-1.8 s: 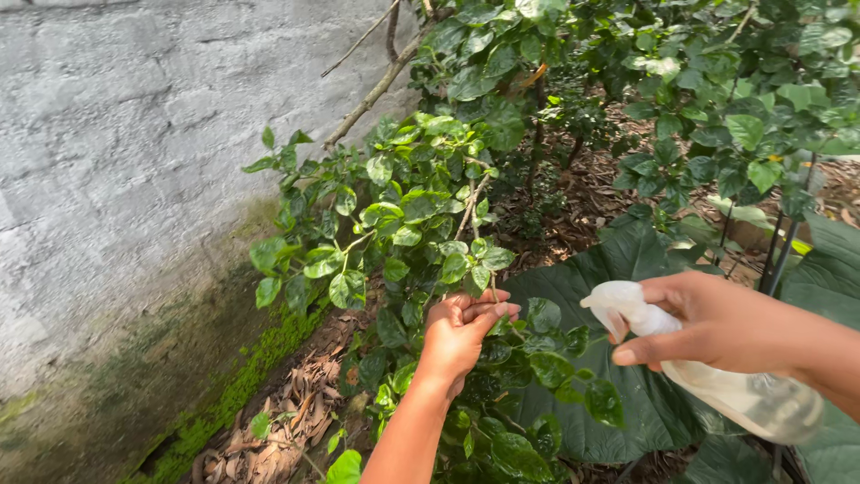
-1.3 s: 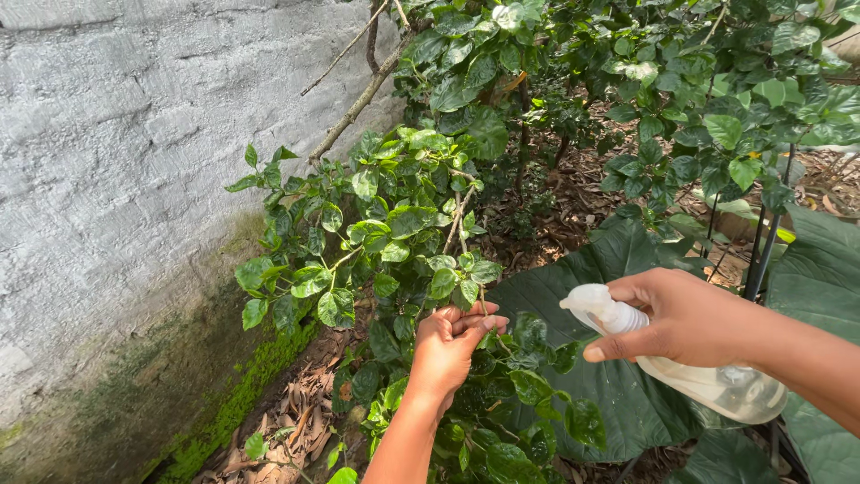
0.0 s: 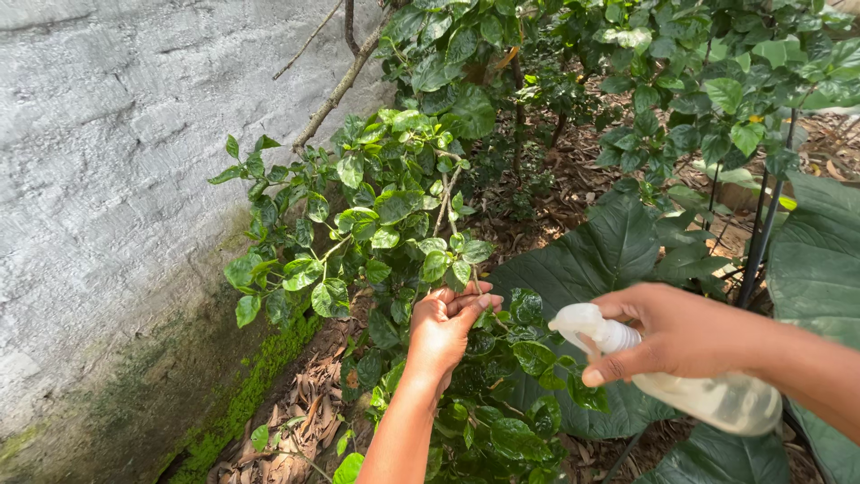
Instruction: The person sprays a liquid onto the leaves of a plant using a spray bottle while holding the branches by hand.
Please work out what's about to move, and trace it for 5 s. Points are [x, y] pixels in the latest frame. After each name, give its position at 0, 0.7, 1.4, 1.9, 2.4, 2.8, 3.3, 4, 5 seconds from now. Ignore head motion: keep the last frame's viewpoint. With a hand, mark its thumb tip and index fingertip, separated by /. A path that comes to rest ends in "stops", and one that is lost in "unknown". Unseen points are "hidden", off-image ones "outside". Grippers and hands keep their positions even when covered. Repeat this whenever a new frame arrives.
left hand: [486, 299]/[485, 287] [477, 288]/[470, 287] [429, 271]/[396, 256] [374, 260]/[340, 244] [412, 267]/[406, 265] [429, 270]/[428, 268] [453, 274]/[450, 268] [458, 294]/[456, 278] [456, 295]/[441, 270]
right hand: [585, 386]/[573, 354] [692, 382]/[653, 349] [840, 353]/[726, 323] [810, 353]/[711, 322] [699, 381]/[637, 342] [643, 395]/[598, 354] [644, 420]/[610, 373] [637, 427]/[599, 388] [647, 398]/[611, 355]

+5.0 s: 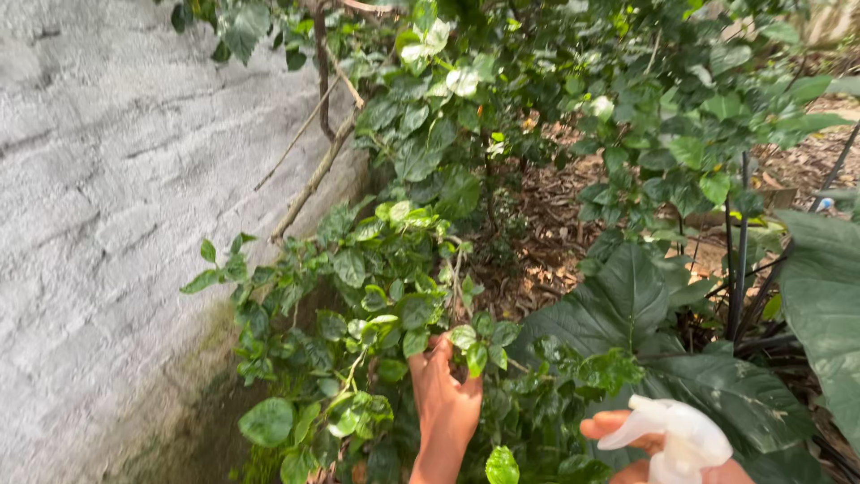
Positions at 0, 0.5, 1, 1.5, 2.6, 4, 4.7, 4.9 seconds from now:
left hand: [470, 363]/[450, 338] [478, 369]/[464, 351] [478, 369]/[477, 351] [484, 379]/[485, 357] [475, 378]/[474, 362] [491, 378]/[480, 362] [512, 402]/[497, 369] [473, 390]/[479, 383]
right hand: [693, 453]/[645, 409] [607, 431]/[603, 384] [576, 428]/[568, 413] [564, 432]/[551, 430] [571, 414]/[553, 397] [557, 434]/[550, 433] [565, 442]/[544, 409] [566, 443]/[550, 411]

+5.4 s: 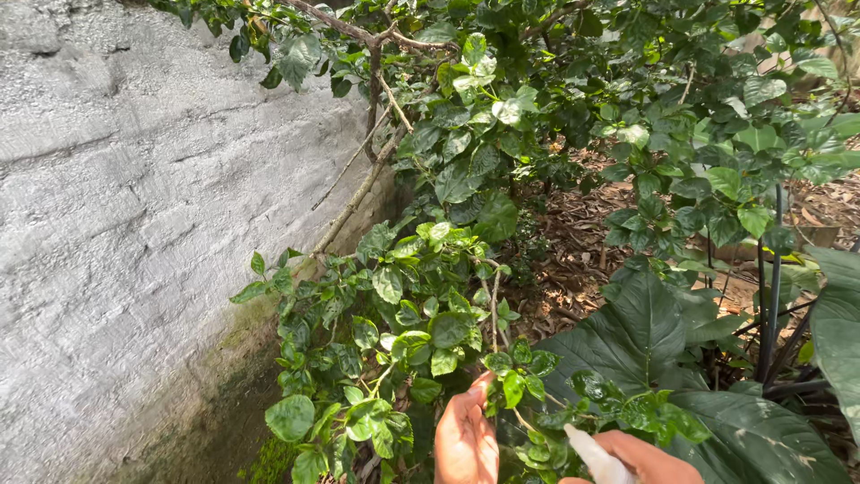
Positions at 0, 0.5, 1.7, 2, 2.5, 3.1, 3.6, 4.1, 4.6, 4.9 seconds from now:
left hand: [469, 395]/[480, 387] [454, 394]/[464, 361] [413, 381]/[430, 357] [439, 363]/[437, 336] [449, 347]/[448, 342] [493, 353]/[487, 347] [515, 405]/[493, 376] [544, 379]/[517, 362] [567, 358]/[535, 347] [574, 350]/[538, 340]
right hand: [580, 466]/[580, 445] [612, 447]/[601, 407] [596, 369]/[571, 335] [626, 381]/[598, 357] [638, 400]/[600, 372] [676, 438]/[634, 379] [702, 482]/[657, 424] outside/[647, 463] outside/[686, 460] outside/[734, 479]

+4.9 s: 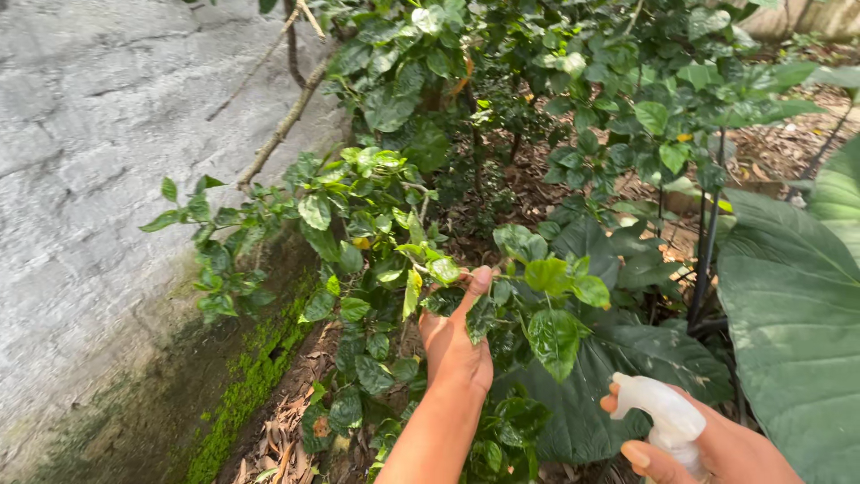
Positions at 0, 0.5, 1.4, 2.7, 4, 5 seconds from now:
left hand: [485, 278]/[457, 273] [488, 268]/[461, 267] [486, 276]/[464, 276] [476, 298]/[448, 285] [466, 325]/[452, 311] [453, 317]/[443, 305]
right hand: [635, 445]/[631, 395] [648, 448]/[651, 406] [667, 456]/[670, 412] [625, 460]/[616, 392] [603, 404]/[595, 351] [620, 467]/[615, 415]

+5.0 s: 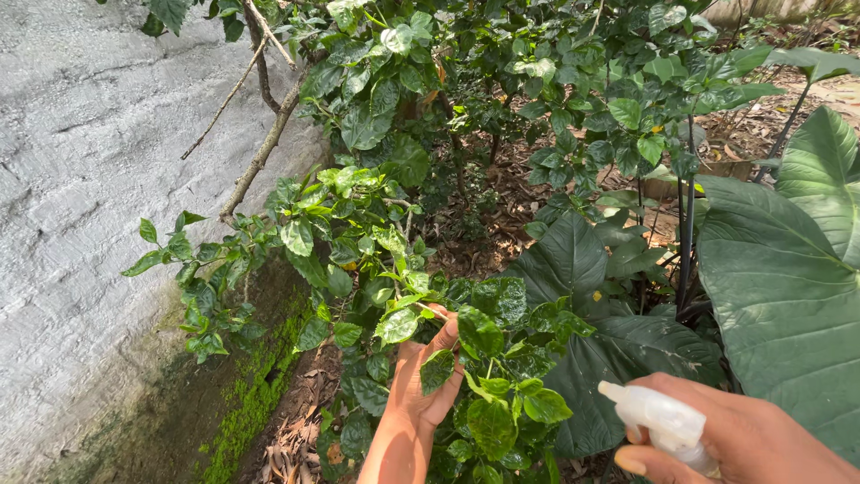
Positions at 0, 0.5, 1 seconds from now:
right hand: [633, 460]/[623, 407] [642, 467]/[625, 396] [650, 477]/[636, 413]

